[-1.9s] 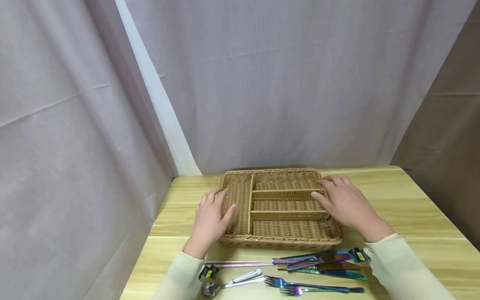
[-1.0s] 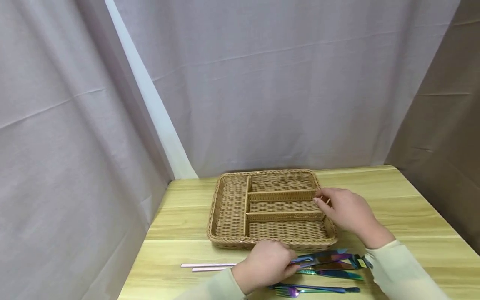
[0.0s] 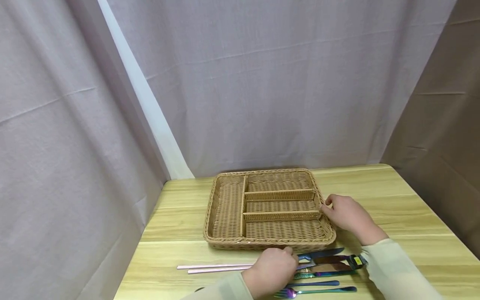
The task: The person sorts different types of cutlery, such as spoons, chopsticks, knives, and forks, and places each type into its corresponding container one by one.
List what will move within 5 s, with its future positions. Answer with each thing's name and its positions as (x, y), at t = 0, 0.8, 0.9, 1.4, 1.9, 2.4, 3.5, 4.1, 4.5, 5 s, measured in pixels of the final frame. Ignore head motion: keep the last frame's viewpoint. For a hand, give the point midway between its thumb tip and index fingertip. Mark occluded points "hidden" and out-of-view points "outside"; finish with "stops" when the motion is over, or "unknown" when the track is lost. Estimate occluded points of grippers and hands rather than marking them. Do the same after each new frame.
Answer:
iridescent purple knife with smooth handle: (315, 262) (315, 265) (314, 263) (304, 244) (273, 209) (242, 194) (229, 203) (231, 206) stops
left hand: (299, 266) (305, 273) (305, 274) (298, 260) (276, 227) (249, 209) (236, 215) (236, 217) (237, 220) (238, 222)

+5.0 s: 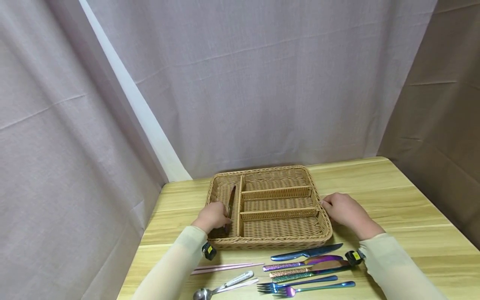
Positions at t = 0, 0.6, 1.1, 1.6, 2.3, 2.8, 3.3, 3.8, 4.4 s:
iridescent knife with patterned purple handle: (303, 263) (303, 263) (303, 263) (303, 263) (303, 263) (303, 263) (303, 263) (281, 270) (282, 270)
left hand: (235, 222) (235, 221) (235, 218) (214, 196) (213, 202) (217, 205) stops
right hand: (328, 205) (329, 205) (329, 203) (328, 202) (331, 205) (296, 248) (292, 270) stops

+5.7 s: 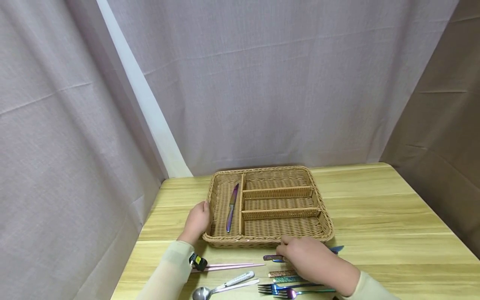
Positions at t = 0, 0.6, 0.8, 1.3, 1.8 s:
iridescent knife with patterned purple handle: (281, 257) (290, 238) (290, 232) (290, 197) (288, 184)
right hand: (290, 256) (293, 233) (293, 225) (292, 212) (290, 201)

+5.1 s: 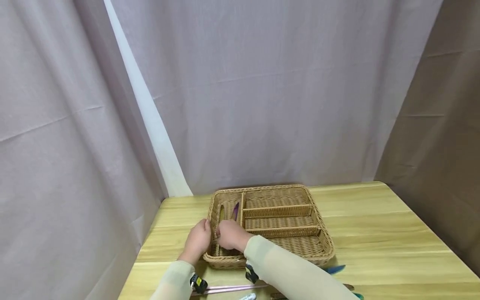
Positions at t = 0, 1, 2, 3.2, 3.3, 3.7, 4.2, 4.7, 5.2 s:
blue table knife: (330, 270) (330, 270) (311, 270) (317, 279) (318, 278) (319, 277) (318, 273) (316, 267) (328, 259)

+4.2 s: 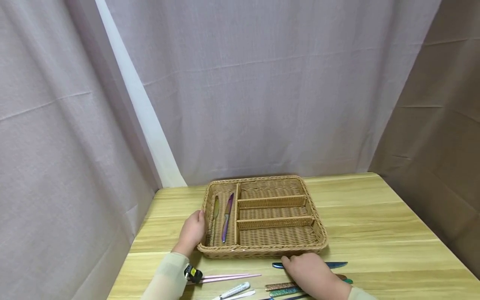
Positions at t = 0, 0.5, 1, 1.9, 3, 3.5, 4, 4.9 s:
blue table knife: (310, 265) (309, 260) (322, 252) (319, 208) (252, 202) (233, 210) (224, 216) (221, 222)
right hand: (296, 267) (296, 264) (314, 257) (326, 216) (260, 210) (240, 218) (236, 226) (236, 229)

